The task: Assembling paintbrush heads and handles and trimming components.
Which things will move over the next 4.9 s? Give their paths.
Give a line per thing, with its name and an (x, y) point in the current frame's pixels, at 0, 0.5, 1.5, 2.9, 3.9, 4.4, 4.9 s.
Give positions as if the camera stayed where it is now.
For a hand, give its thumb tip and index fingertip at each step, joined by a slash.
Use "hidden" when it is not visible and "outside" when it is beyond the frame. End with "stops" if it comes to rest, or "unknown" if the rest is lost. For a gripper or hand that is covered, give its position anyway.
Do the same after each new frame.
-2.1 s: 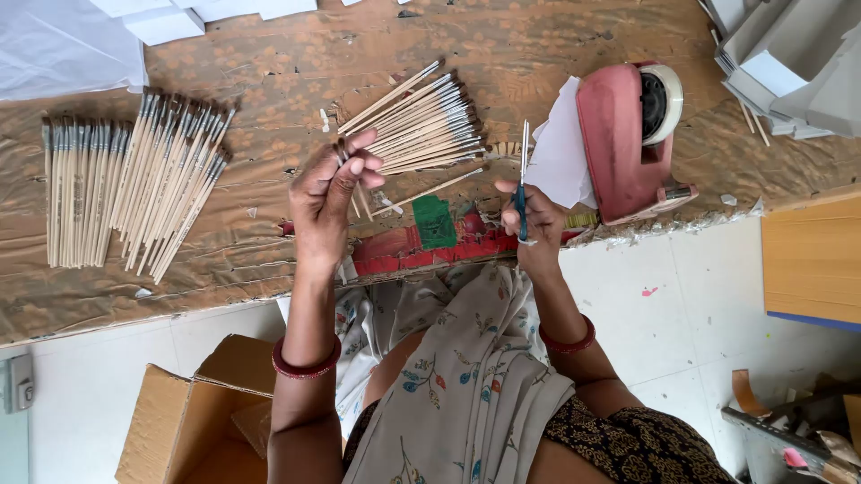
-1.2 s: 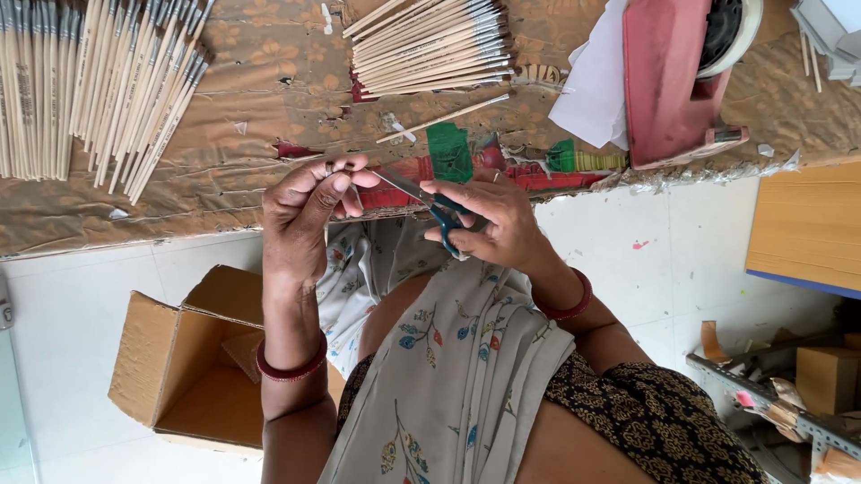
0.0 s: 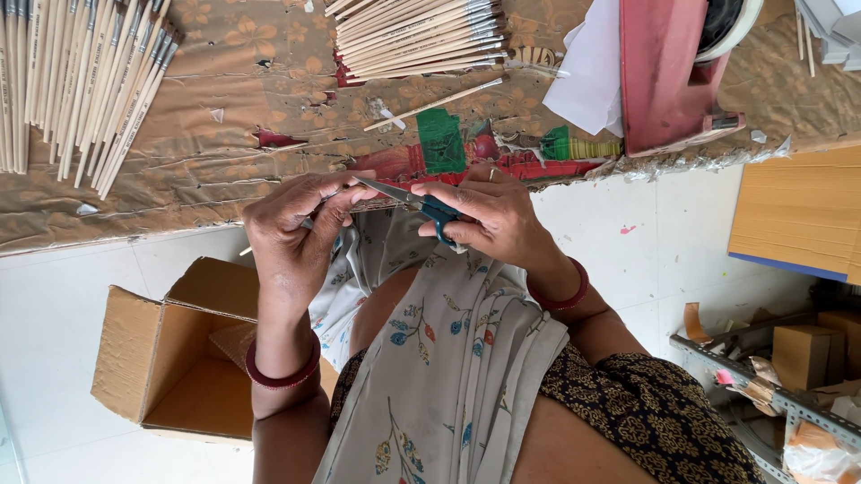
teal-handled scissors: (422, 204) (428, 204) (417, 210) (515, 165) (507, 177) (452, 205) (425, 215)
wooden paintbrush: (312, 216) (177, 123) stops
wooden paintbrush: (299, 225) (251, 186) (324, 209) (212, 168) stops
wooden paintbrush: (435, 104) (435, 104) (435, 104) hidden (352, 91) (358, 174) (347, 192)
wooden paintbrush: hidden hidden hidden hidden (307, 80) (314, 180) (309, 202)
left hand: (353, 189)/(358, 173) (300, 142)/(291, 107) (351, 194)/(354, 172) (440, 83)/(436, 67) (342, 73)/(353, 52) (351, 175)/(364, 164) (347, 191)/(356, 179)
right hand: (432, 232)/(422, 181) (436, 237)/(423, 184) (429, 238)/(413, 189) (485, 198)/(510, 139) (483, 211)/(498, 153) (450, 237)/(451, 175) (432, 247)/(420, 194)

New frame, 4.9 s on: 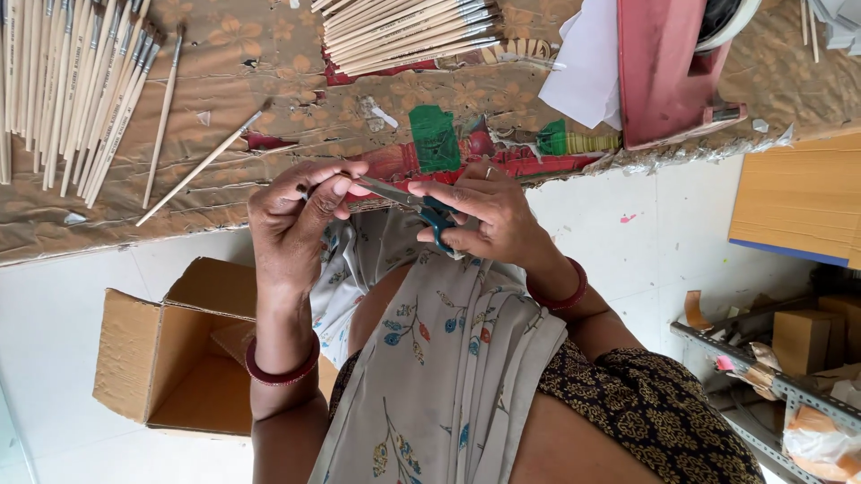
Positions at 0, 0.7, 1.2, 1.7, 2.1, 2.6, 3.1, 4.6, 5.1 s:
teal-handled scissors: (422, 204) (422, 203) (439, 195) (434, 202) (424, 206) (419, 205) (419, 208) (488, 193) (477, 189)
wooden paintbrush: (342, 181) (339, 200) (123, 166) (162, 121) stops
wooden paintbrush: (303, 192) (316, 215) (105, 145) (331, 171) (339, 188) (327, 198) (305, 216) (126, 123) (126, 123)
left hand: (342, 180)/(351, 168) (360, 194)/(364, 172) (201, 66)/(198, 52) (325, 185)/(340, 157) (337, 185)/(349, 169) (355, 190)/(363, 172) (357, 201)/(357, 183) (458, 71)/(458, 54) (465, 52)/(488, 19)
right hand: (430, 236)/(416, 182) (427, 232)/(418, 180) (440, 228)/(436, 175) (433, 236)/(428, 181) (433, 241)/(419, 184) (426, 239)/(414, 185) (430, 230)/(415, 184) (465, 224)/(483, 166) (457, 223)/(478, 169)

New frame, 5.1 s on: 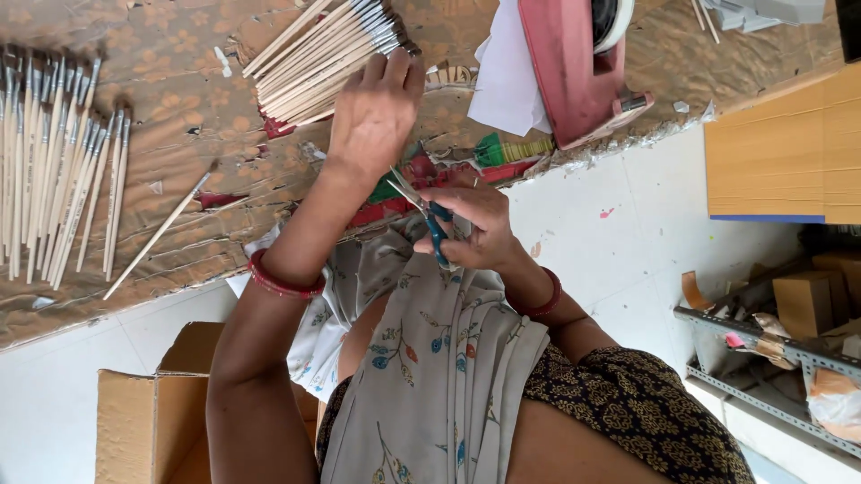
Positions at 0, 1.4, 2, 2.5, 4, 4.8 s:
teal-handled scissors: (426, 211) (394, 243) (390, 247) (385, 247) (394, 239) (381, 243)
wooden paintbrush: hidden (307, 248) (294, 250) (295, 254) (120, 205) (120, 205)
wooden paintbrush: hidden (276, 255) (270, 255) (275, 263) (292, 233) (299, 240)
left hand: (394, 93)/(407, 63) (306, 249)/(316, 232) (300, 244)/(308, 231) (310, 245)/(307, 229) (285, 244)/(295, 220) (293, 239)/(299, 220)
right hand: (416, 245)/(422, 193) (397, 274)/(376, 222) (397, 278)/(375, 227) (396, 277)/(372, 228) (401, 271)/(382, 220) (394, 271)/(369, 227)

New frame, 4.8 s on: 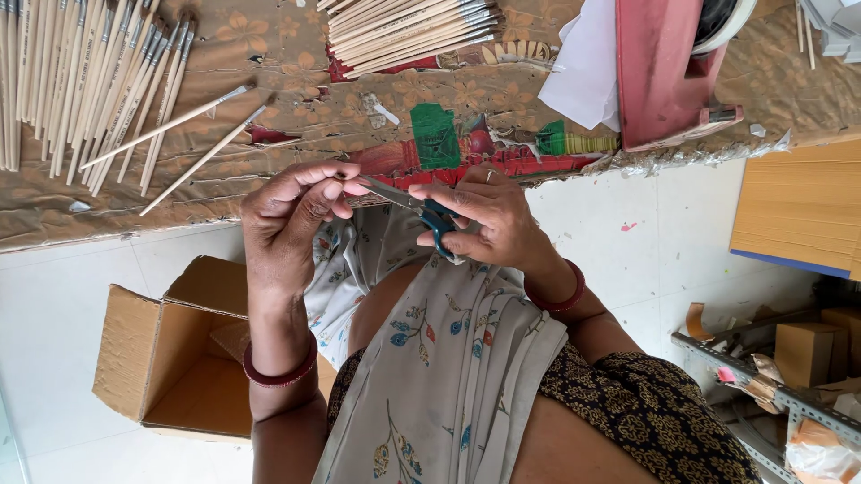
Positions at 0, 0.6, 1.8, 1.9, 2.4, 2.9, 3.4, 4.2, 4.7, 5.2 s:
teal-handled scissors: (422, 207) (418, 207) (535, 155) (551, 137) (546, 125) (547, 127) (547, 133) (424, 209) stops
wooden paintbrush: (339, 186) (328, 200) (174, 149) (162, 145) stops
wooden paintbrush: hidden hidden hidden hidden hidden (465, 18) (366, 113) (343, 170) (354, 181) (349, 196)
wooden paintbrush: hidden hidden hidden hidden hidden (416, 32) (341, 103) (321, 157) (330, 175) (319, 208)
right hand: (428, 239)/(416, 187) (424, 242)/(411, 189) (498, 188)/(517, 133) (520, 167)/(529, 118) (531, 151)/(526, 109) (530, 157)/(530, 115) (528, 155)/(527, 118) (428, 247)/(421, 188) stops

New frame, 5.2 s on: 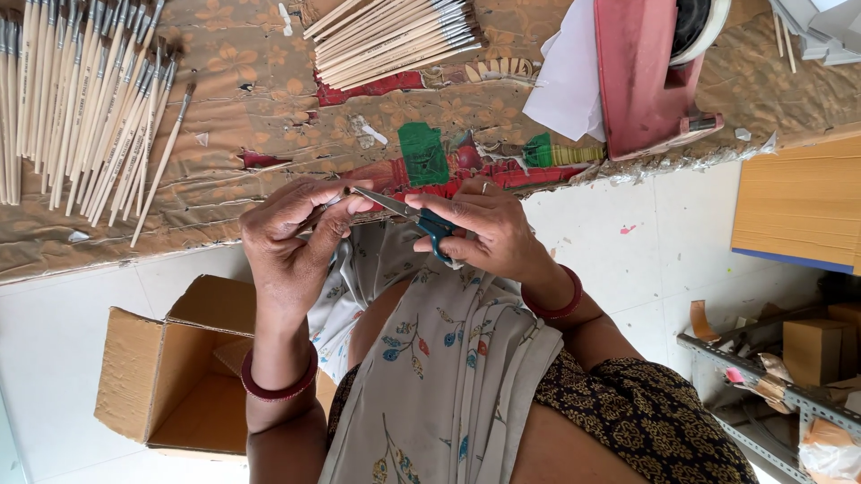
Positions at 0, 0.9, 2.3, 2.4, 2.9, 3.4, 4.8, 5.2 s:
teal-handled scissors: (418, 216) (431, 213) (422, 210) (428, 215) (422, 216) (419, 214) (513, 133) (516, 139)
wooden paintbrush: (336, 199) (181, 157) (181, 157) (181, 157) (181, 157) (181, 157) hidden hidden
wooden paintbrush: (312, 215) (335, 187) (328, 213) (328, 206) (325, 211) (323, 219) (165, 162) (165, 162)
left hand: (354, 200)/(356, 183) (331, 187)/(338, 158) (359, 202)/(364, 179) (352, 197)/(360, 171) (356, 201)/(356, 179) (362, 207)/(355, 188) (432, 76)/(433, 61) (349, 73)/(360, 27)
right hand: (424, 248)/(414, 193) (432, 250)/(426, 193) (425, 241)/(417, 189) (425, 249)/(420, 192) (423, 254)/(414, 194) (425, 242)/(417, 192) (492, 159)/(494, 120) (499, 165)/(500, 123)

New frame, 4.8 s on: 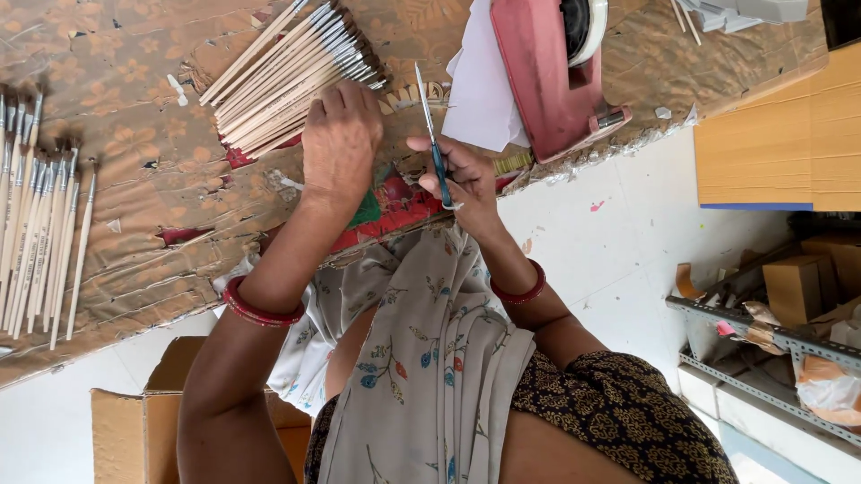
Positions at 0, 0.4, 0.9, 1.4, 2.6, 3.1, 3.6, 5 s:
teal-handled scissors: (436, 151) (440, 155) (439, 160) (433, 174) (354, 252) (355, 253) (368, 244) (352, 254)
wooden paintbrush: hidden (253, 151) (245, 194) (237, 195) (273, 244) (271, 255) (86, 333) (114, 274)
wooden paintbrush: hidden (244, 149) (220, 175) (222, 214) (254, 247) (248, 273) (76, 330) (251, 277)
left hand: (347, 111)/(343, 96) (245, 139)/(240, 95) (226, 179)/(223, 158) (230, 213)/(229, 190) (270, 251)/(270, 234) (278, 258)/(279, 241) (190, 209)/(192, 196) (282, 258)/(278, 239)
right hand: (421, 180)/(416, 141) (429, 184)/(422, 144) (429, 189)/(422, 148) (421, 201)/(416, 159) (371, 280)/(342, 234) (372, 280)/(344, 236) (380, 267)/(356, 223) (373, 277)/(339, 234)

